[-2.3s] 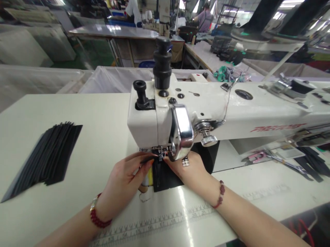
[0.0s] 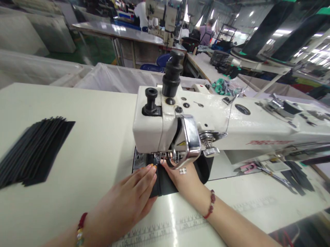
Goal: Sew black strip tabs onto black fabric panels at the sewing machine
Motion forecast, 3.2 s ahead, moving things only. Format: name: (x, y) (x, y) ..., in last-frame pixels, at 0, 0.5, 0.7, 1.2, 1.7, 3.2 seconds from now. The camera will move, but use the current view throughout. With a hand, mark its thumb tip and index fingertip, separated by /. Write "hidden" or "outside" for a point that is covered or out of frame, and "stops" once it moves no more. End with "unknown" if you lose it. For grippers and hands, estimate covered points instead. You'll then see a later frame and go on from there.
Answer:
black fabric panel: (169, 180) (168, 181) (168, 181) (169, 180) (167, 175) (167, 167)
left hand: (152, 193)/(156, 176) (152, 194)/(157, 175) (151, 194)/(156, 175) (152, 192)/(156, 174) (152, 184)/(155, 168) (144, 187)/(151, 179)
right hand: (165, 162)/(159, 160) (166, 163)/(161, 162) (166, 162)/(161, 161) (169, 160)/(159, 156) (166, 156)/(158, 156) (169, 160)/(170, 159)

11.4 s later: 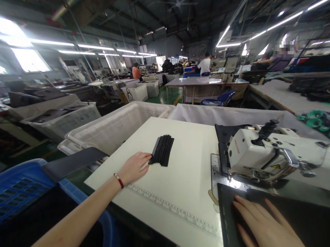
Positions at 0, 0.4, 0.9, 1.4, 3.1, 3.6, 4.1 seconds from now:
black fabric panel: (278, 216) (278, 216) (278, 216) (278, 216) (278, 216) (278, 216) outside
long black fabric strip: (155, 150) (155, 150) (155, 149) (156, 149) (153, 169) (212, 232) (224, 231)
left hand: (151, 165)/(153, 158) (152, 164)/(154, 156) (152, 165)/(155, 157) (151, 165)/(155, 157) (158, 166)/(154, 150) outside/(220, 226) (210, 209)/(229, 210)
right hand: (246, 225)/(234, 205) (240, 221)/(231, 200) (240, 220)/(231, 200) (239, 220)/(231, 200) (241, 221)/(230, 200) (253, 231)/(240, 206) (246, 223)/(235, 200)

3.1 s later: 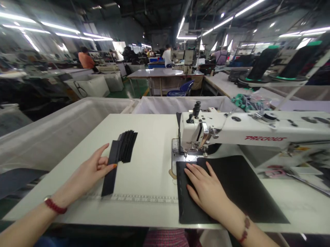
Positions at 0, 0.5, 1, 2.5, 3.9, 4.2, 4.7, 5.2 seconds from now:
black fabric panel: (229, 189) (229, 189) (228, 181) (223, 165) (217, 164) (221, 170) (223, 173) (222, 173)
long black fabric strip: (111, 168) (170, 201) (178, 196) (187, 181) (189, 182) (187, 181) (187, 179) (186, 178)
left hand: (116, 163)/(111, 148) (156, 220)/(176, 194) (168, 184)/(182, 179) (178, 181)/(189, 173) (179, 176)/(187, 167) (183, 193)/(188, 179) (185, 200)/(189, 180) (192, 203)/(189, 190)
right hand: (191, 184)/(185, 171) (198, 187)/(191, 173) (194, 183)/(187, 170) (198, 178)/(188, 165) (195, 171)/(188, 161) (196, 187)/(189, 174) (196, 196)/(189, 181) (193, 200)/(189, 184)

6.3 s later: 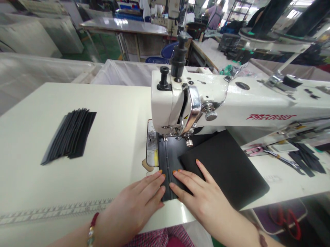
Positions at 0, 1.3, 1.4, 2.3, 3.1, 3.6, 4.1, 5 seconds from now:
black fabric panel: (212, 167) (209, 157) (208, 156) (210, 156) (206, 153) (209, 156) stops
long black fabric strip: (164, 167) (163, 156) (163, 155) (164, 153) (162, 155) (162, 153) stops
small black fabric tab: hidden hidden hidden hidden hidden (316, 168) (273, 229) (172, 217)
left hand: (160, 200)/(165, 189) (159, 176)/(163, 169) (159, 173)/(163, 166) (159, 170)/(164, 163) unknown
right hand: (180, 196)/(170, 185) (178, 173)/(170, 164) (178, 171)/(170, 162) (178, 168)/(169, 159) (182, 182)/(175, 166) (319, 171)/(322, 169) (303, 235)/(290, 232) (174, 227)/(182, 222)

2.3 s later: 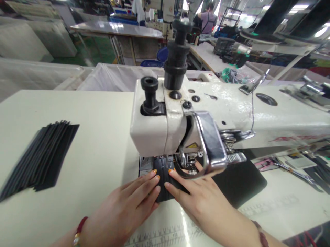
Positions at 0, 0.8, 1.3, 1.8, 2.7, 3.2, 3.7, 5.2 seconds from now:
black fabric panel: (217, 178) (211, 175) (216, 182) (216, 182) (216, 182) (216, 182) (219, 171) (221, 174)
long black fabric strip: (161, 172) (157, 177) (158, 173) (159, 170) (159, 170) (159, 170) (160, 162) (158, 175)
small black fabric tab: hidden hidden outside outside outside (161, 232) (178, 167) (163, 164)
right hand: (178, 197)/(167, 185) (184, 225)/(174, 199) outside outside outside (167, 238)/(171, 231) (181, 164)/(182, 169) (170, 168)/(168, 169)

